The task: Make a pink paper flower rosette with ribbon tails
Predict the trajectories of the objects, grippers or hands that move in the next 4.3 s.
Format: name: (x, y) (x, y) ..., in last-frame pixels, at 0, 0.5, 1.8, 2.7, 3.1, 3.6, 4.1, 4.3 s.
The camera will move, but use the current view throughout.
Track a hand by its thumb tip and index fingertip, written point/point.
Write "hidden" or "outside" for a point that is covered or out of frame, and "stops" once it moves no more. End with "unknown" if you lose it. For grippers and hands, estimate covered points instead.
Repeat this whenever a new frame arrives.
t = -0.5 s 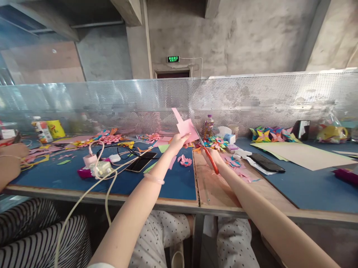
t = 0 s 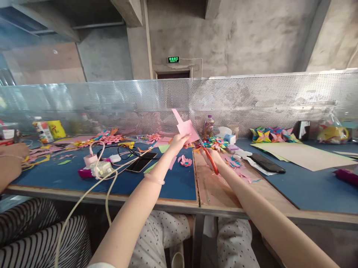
pink paper sheet with narrow tab: (186, 130) (188, 131) (189, 132) (179, 129) (178, 126) stops
left hand: (191, 135)/(193, 140) (193, 136)/(194, 141) (194, 137)/(194, 143) (184, 133)/(185, 138) stops

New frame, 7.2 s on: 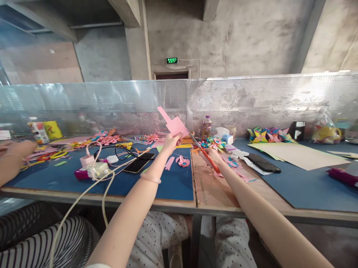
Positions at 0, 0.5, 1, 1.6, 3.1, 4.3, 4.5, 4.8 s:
pink paper sheet with narrow tab: (176, 127) (175, 126) (177, 127) (178, 127) (181, 128) (183, 131) stops

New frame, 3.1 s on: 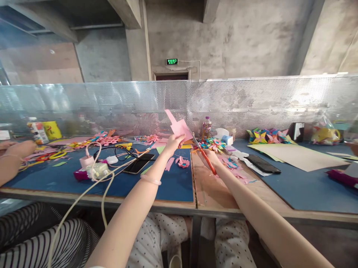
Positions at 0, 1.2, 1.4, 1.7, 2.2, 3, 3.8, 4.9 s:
red-handled scissors: (203, 153) (202, 152) (203, 152) (203, 153) (203, 153) (203, 153) (203, 153) (212, 144)
right hand: (196, 154)/(198, 154) (196, 154)/(199, 157) (197, 154)/(198, 154) (197, 154)/(198, 153) (197, 154)/(198, 154) (197, 153)/(198, 154) (196, 153)/(198, 155) (204, 143)/(207, 148)

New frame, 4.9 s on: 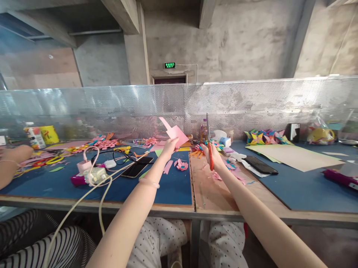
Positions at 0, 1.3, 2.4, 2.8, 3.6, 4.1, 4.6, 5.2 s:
red-handled scissors: (210, 147) (200, 154) stops
right hand: (202, 146)/(205, 151) (195, 156)/(199, 162) (195, 156)/(199, 162) (195, 155)/(198, 161) stops

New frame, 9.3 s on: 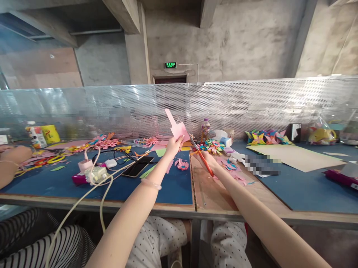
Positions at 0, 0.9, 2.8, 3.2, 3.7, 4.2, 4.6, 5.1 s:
pink paper sheet with narrow tab: (179, 131) (179, 131) (183, 132) (184, 132) (184, 133) (184, 134) (170, 141) (174, 145)
red-handled scissors: (201, 153) (201, 153) hidden (202, 153) (202, 152) (202, 153) (205, 153) (217, 166)
left hand: (185, 135)/(183, 143) (186, 135)/(183, 143) (189, 138)/(184, 146) (190, 138)/(185, 146) (189, 139)/(183, 147) (188, 140)/(184, 146) (178, 144)/(178, 144) (178, 142)/(181, 150)

